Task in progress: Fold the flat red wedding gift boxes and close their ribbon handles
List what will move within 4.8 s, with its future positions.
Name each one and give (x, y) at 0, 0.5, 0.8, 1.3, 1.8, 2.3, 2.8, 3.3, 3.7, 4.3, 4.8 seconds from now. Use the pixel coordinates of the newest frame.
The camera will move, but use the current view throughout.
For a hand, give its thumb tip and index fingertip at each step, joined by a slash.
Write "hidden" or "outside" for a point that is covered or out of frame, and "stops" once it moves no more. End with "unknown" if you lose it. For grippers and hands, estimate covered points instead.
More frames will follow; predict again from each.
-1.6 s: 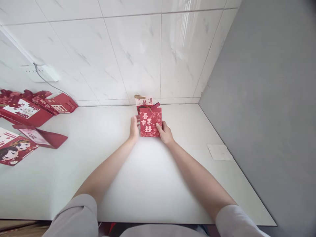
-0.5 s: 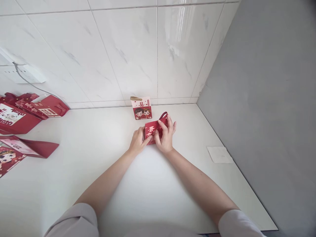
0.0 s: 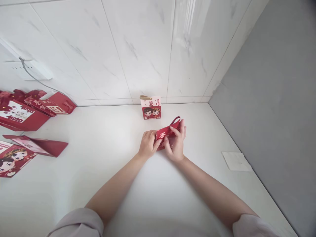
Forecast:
red floral gift box with ribbon handle: (165, 135) (164, 134) (159, 138) (153, 143) (153, 143) (154, 142) (157, 143) stops
left hand: (160, 139)/(160, 133) (156, 136)/(158, 130) (155, 135)/(155, 131) (154, 130)/(154, 134) (153, 133)/(150, 139) (151, 135)/(150, 139) (154, 138)/(152, 141) stops
right hand: (167, 138)/(170, 128) (167, 137)/(167, 127) (165, 139)/(165, 128) (160, 144)/(158, 135) (159, 144)/(157, 135) (159, 143)/(161, 131) (163, 138)/(160, 140) (163, 139)/(161, 141) stops

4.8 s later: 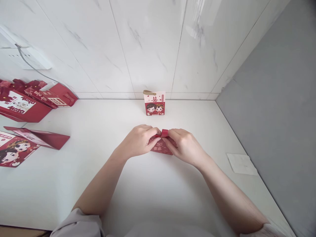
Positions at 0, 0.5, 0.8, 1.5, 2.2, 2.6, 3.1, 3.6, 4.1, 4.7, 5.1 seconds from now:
red floral gift box with ribbon handle: (161, 145) (161, 145) (161, 145) (161, 145) (162, 145) (163, 145) (165, 148) (163, 149) (158, 129) (159, 125) (160, 123)
left hand: (158, 138)/(156, 140) (158, 138)/(156, 140) (158, 138)/(156, 140) (159, 139)/(157, 141) (161, 141)/(157, 140) (160, 139)/(156, 140) (162, 139)/(156, 143) (160, 138)/(154, 142) (151, 119)/(147, 116) (150, 125)/(152, 119) (149, 125)/(152, 119)
right hand: (166, 138)/(166, 142) (166, 139)/(167, 142) (167, 139)/(167, 142) (167, 139)/(168, 143) (167, 142)/(166, 142) (166, 140)/(166, 140) (170, 140)/(168, 140) (169, 137)/(164, 139) (167, 132)/(168, 119) (169, 133)/(169, 135) (170, 132)/(171, 135)

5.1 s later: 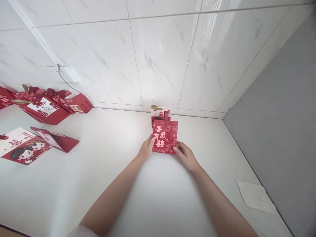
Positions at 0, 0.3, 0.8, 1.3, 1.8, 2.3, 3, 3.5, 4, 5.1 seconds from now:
right hand: (174, 147)/(175, 150) (175, 147)/(176, 151) (175, 147)/(177, 152) (171, 150)/(173, 145) (172, 151)/(173, 137) (172, 152)/(173, 138) (172, 150)/(173, 144) (172, 149)/(173, 145) (172, 149)/(173, 145) (175, 154)/(173, 145)

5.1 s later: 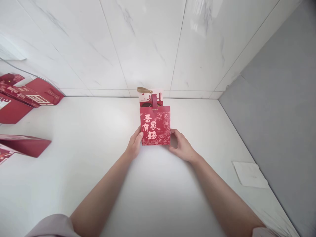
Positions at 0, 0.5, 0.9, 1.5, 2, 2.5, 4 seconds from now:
red floral gift box with ribbon handle: (156, 126) (155, 128) (153, 132) (160, 131) (162, 132) (161, 132) (157, 138)
right hand: (169, 144)/(165, 135) (163, 149)/(162, 135) (161, 149)/(161, 132) (166, 141)/(164, 135) (169, 141)/(169, 136) (170, 140)/(168, 137) (160, 154)/(164, 124)

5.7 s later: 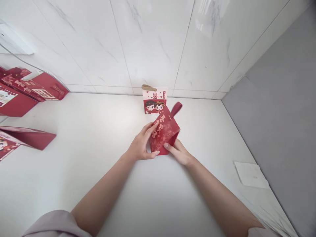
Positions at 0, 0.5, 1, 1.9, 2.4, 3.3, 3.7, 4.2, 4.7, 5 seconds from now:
red floral gift box with ribbon handle: (163, 132) (168, 130) (157, 130) (155, 135) (155, 132) (155, 126) (155, 123) (158, 128) (162, 120) (160, 123)
left hand: (158, 151)/(158, 124) (164, 153)/(160, 126) (152, 143)/(151, 121) (144, 127)/(142, 120) (148, 129)/(151, 123) (141, 120)/(150, 119) (142, 123)/(148, 120) (144, 127)/(150, 124) (156, 139)/(156, 128) (155, 141)/(154, 124)
right hand: (165, 143)/(161, 129) (180, 133)/(171, 127) (164, 142)/(160, 130) (172, 129)/(173, 129) (171, 131)/(172, 130) (175, 128)/(171, 128) (173, 128)/(169, 127) (169, 133)/(168, 131) (172, 129)/(170, 122) (161, 144)/(166, 122)

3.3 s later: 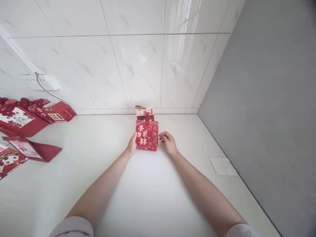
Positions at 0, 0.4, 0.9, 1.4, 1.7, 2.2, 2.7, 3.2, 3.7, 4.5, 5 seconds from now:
red floral gift box with ribbon handle: (147, 136) (147, 133) (149, 136) (152, 130) (151, 132) (149, 132) (148, 137) (149, 139) (149, 138) (145, 136) (148, 136)
left hand: (136, 131)/(144, 131) (137, 132)/(142, 131) (138, 135)/(143, 134) (147, 144)/(148, 137) (147, 146)/(146, 133) (148, 147)/(144, 131) (139, 137)/(143, 137) (139, 139)/(141, 141) (139, 136)/(143, 134) (136, 136)/(139, 135) (143, 143)/(143, 130)
right hand: (162, 135)/(160, 136) (160, 135)/(159, 136) (157, 138)/(157, 138) (159, 135)/(158, 131) (152, 148)/(155, 132) (152, 146)/(154, 130) (158, 138)/(158, 138) (159, 139)/(159, 139) (158, 139)/(157, 139) (146, 159)/(150, 134) (150, 148)/(146, 138)

